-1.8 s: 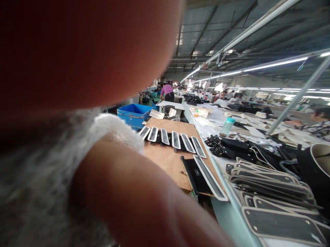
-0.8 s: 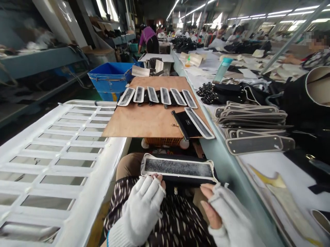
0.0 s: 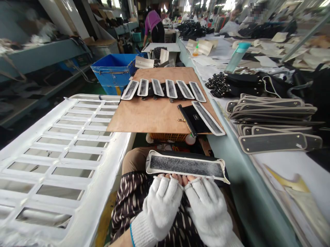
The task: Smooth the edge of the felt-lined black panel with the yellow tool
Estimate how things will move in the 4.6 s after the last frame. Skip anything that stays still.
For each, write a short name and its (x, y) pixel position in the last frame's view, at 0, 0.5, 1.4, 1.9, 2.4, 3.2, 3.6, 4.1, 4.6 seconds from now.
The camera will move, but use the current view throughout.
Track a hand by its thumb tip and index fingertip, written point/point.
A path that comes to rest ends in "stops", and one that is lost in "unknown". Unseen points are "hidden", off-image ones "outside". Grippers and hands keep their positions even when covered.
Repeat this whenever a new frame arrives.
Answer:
felt-lined black panel with cream trim: (187, 167) (184, 167) (181, 167) (182, 167) (179, 168) stops
yellow forked smoothing tool: (303, 200) (303, 200) (303, 200) (317, 235) (270, 213) (266, 207) (268, 205) (257, 206) (259, 206)
left hand: (167, 189)/(180, 183) (171, 190)/(179, 179) (216, 185)/(204, 155) (217, 185)/(206, 157) (217, 178)/(207, 158) stops
right hand: (192, 191)/(185, 184) (208, 200)/(196, 189) unknown

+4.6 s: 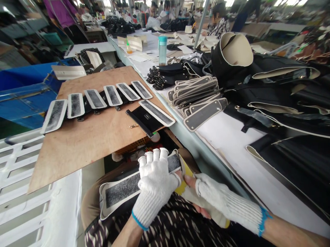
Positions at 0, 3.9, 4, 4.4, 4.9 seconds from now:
yellow forked smoothing tool: (195, 191) (206, 166) (206, 167) (202, 167) (194, 151)
left hand: (175, 169)/(164, 154) (171, 195)/(183, 180) (173, 195)/(183, 179) (178, 202)/(186, 184) (175, 196)/(184, 181)
right hand: (184, 175)/(190, 200) (207, 169)/(210, 172) (206, 170)/(210, 172) (201, 169)/(206, 172) (186, 147)/(198, 151)

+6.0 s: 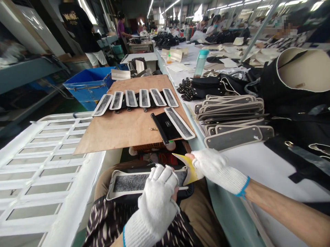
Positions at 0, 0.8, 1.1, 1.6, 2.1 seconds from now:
left hand: (172, 185)/(177, 183) (181, 209)/(174, 161) (181, 205)/(173, 164) (183, 202)/(173, 166) (181, 196)/(173, 166)
right hand: (187, 154)/(196, 161) (183, 149)/(191, 157) (182, 150)/(191, 157) (181, 152)/(189, 158) (173, 153)/(183, 153)

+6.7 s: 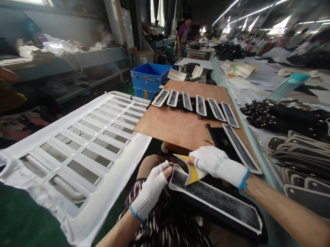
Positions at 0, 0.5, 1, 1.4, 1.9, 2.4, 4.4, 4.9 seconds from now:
felt-lined black panel with cream trim: (212, 200) (210, 197) (208, 194) (208, 195) (208, 194) (213, 196) (212, 203) (212, 199)
yellow forked smoothing tool: (196, 170) (183, 166) (180, 166) (179, 167) (181, 167) (180, 167) (189, 180) (204, 177)
left hand: (176, 167)/(179, 167) (179, 169)/(182, 170) (177, 171)/(182, 172) (176, 172)/(177, 164) (166, 170)/(163, 176) (170, 174)/(166, 181) (176, 177)/(178, 167) (175, 174)/(176, 167)
right hand: (187, 159)/(194, 164) (168, 149)/(180, 154) (166, 150)/(175, 153) (162, 155)/(172, 155) (162, 155)/(172, 155) (161, 157)/(168, 157) (177, 158)/(185, 163) (197, 160)/(204, 171)

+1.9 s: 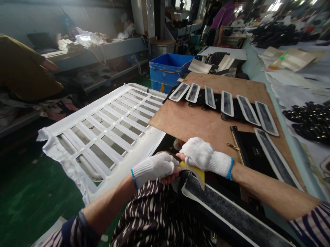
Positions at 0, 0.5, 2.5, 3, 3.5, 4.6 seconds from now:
felt-lined black panel with cream trim: (231, 213) (239, 217) (235, 224) (235, 219) (236, 218) (230, 215)
yellow forked smoothing tool: (196, 171) (195, 171) (204, 186) (224, 188) (225, 174) (211, 180)
left hand: (181, 172)/(176, 178) (184, 178)/(179, 184) (192, 182)/(194, 171) (191, 178)/(191, 170) (189, 173)/(191, 168) (191, 173)/(193, 167)
right hand: (176, 155)/(187, 156) (175, 156)/(182, 157) (193, 161)/(201, 167) (218, 167)/(225, 181) (222, 175)/(221, 175) (208, 182)/(209, 185)

